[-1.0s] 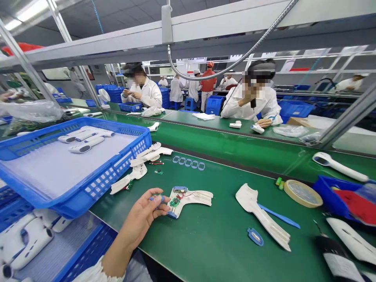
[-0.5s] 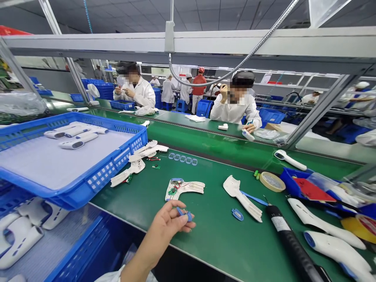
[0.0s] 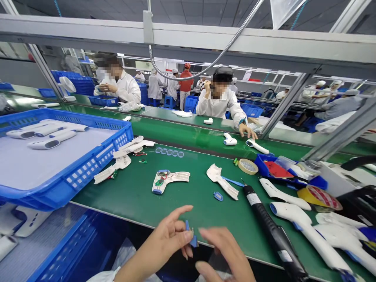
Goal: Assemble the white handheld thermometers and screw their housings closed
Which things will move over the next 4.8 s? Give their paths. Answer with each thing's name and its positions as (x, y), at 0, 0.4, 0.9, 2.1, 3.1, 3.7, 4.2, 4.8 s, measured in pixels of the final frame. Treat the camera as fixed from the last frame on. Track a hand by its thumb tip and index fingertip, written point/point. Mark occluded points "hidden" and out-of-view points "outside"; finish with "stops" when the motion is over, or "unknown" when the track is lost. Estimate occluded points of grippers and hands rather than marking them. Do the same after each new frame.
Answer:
blue plastic trigger: (192, 236) (192, 236) (196, 207) (186, 199) (188, 198) (188, 200) (180, 201) (179, 205)
white thermometer housing with electronics: (169, 179) (169, 179) (169, 179) (182, 192) (189, 195) (189, 194) (181, 197) (178, 201)
white housing cover half: (221, 180) (221, 180) (221, 180) (221, 180) (221, 180) (221, 180) (221, 180) (228, 176)
left hand: (194, 232)/(194, 207) (196, 233)/(196, 206) (167, 182)/(153, 163) (184, 198)/(182, 189) (195, 200)/(189, 194) (185, 199)/(185, 197) (172, 197)/(176, 198) (165, 190)/(178, 195)
right hand: (199, 262)/(197, 234) (191, 245)/(190, 227) (197, 214)/(196, 199) (189, 205)/(186, 191) (192, 209)/(190, 194) (212, 203)/(208, 188) (229, 194)/(228, 185) (247, 194)/(241, 187)

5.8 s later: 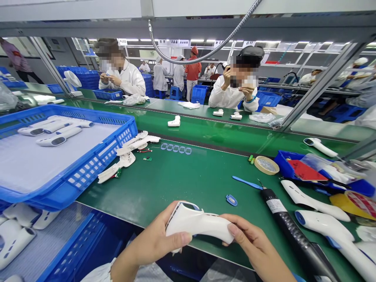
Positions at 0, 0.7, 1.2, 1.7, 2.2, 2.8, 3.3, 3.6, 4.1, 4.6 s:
white thermometer housing with electronics: (194, 210) (197, 212) (197, 214) (201, 209) (194, 207) (190, 193) (196, 203) (197, 203) (197, 199) (213, 196)
white housing cover half: (198, 224) (200, 228) (200, 223) (201, 216) (201, 219) (190, 201) (196, 211) (197, 211) (197, 206) (215, 202)
blue oval battery cap: (231, 200) (231, 200) (231, 200) (231, 200) (231, 200) (231, 194) (215, 209) (214, 208) (212, 204) (253, 199)
left hand: (192, 234)/(193, 213) (195, 243)/(195, 216) (205, 230)/(205, 211) (194, 221)/(198, 206) (192, 227)/(209, 208) (196, 202)/(195, 189) (202, 216)/(207, 202) (204, 216)/(210, 202) (204, 211)/(208, 199) (201, 206)/(200, 194)
right hand: (227, 223)/(215, 216) (226, 225)/(216, 221) (204, 225)/(203, 198) (212, 214)/(207, 203) (198, 241)/(196, 223) (232, 193)/(228, 188) (213, 207)/(209, 201) (212, 207)/(207, 197) (202, 210)/(198, 190) (237, 196)/(232, 179)

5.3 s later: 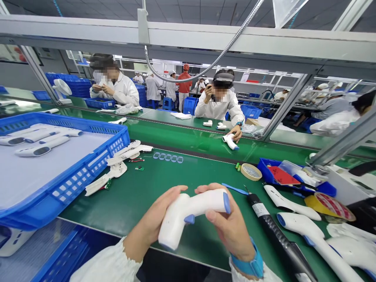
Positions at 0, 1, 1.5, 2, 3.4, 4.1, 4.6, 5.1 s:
blue plastic trigger: (190, 219) (191, 217) (198, 201) hidden hidden hidden (189, 217) (188, 242)
white thermometer housing with electronics: (191, 206) (193, 231) (196, 210) (205, 213) (199, 210) (198, 209) (181, 219) (178, 234)
white housing cover half: (189, 210) (189, 234) (195, 213) (205, 215) (200, 210) (199, 209) (179, 220) (175, 234)
blue oval battery cap: (227, 203) (218, 260) (222, 238) (227, 237) (223, 237) (224, 236) (173, 184) (171, 193)
black electric screwdriver: (277, 237) (277, 237) (277, 237) outside (251, 190) (279, 242) (250, 229) (250, 229)
left hand: (180, 185)/(188, 188) (194, 178)/(190, 199) (209, 179)/(201, 184) (212, 211)/(212, 207) (215, 231)/(214, 216) (217, 237)/(217, 217) (183, 189)/(178, 184) (179, 195)/(184, 203)
right hand: (204, 207)/(208, 187) (194, 254)/(198, 251) (314, 239)/(277, 225) (370, 232)/outside (276, 195)/(233, 186) (261, 244)/(249, 221) (239, 175)/(233, 168) unknown

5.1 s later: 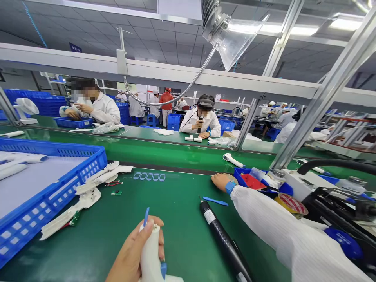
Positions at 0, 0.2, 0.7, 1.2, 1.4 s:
blue plastic trigger: (163, 269) (164, 269) outside outside outside
white thermometer housing with electronics: (153, 262) (154, 264) outside outside outside
white housing cover half: (150, 263) (151, 265) outside outside outside
blue oval battery cap: (146, 216) (148, 216) (157, 229) (156, 234) (155, 232)
pair of green batteries: hidden hidden (165, 220) (159, 228) (160, 225)
left hand: (155, 217)/(161, 225) (156, 217)/(162, 226) (155, 215)/(164, 240) (151, 223)/(161, 240) (148, 221)/(161, 240)

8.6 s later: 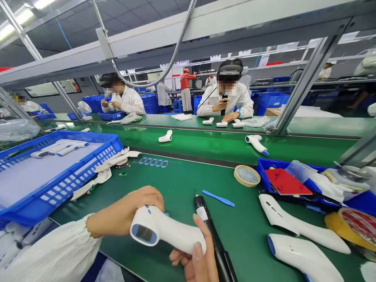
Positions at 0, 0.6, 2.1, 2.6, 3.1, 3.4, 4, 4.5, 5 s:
blue plastic trigger: hidden (156, 207) (157, 200) (161, 197) (156, 191) (155, 188) (153, 182) (157, 189) (157, 199)
white thermometer housing with electronics: (167, 233) (151, 222) (154, 202) (159, 207) (153, 203) (158, 203) (148, 192) (151, 198) (153, 208)
white housing cover half: (169, 228) (150, 220) (153, 202) (159, 207) (154, 203) (159, 205) (149, 193) (152, 198) (154, 208)
blue oval battery cap: hidden (172, 232) (161, 234) (176, 233) (168, 228) (165, 230) (158, 226) (157, 231) (165, 243)
pair of green batteries: hidden hidden hidden (176, 229) (167, 221) (166, 220) (162, 218) (170, 228) (221, 176)
left hand: (156, 223)/(164, 217) (157, 199)/(164, 190) (160, 186)/(163, 187) (162, 184)/(161, 183) (157, 179)/(157, 178) (158, 197)/(161, 175) (154, 171)/(155, 163) (158, 180)/(159, 166) (158, 185)/(159, 183)

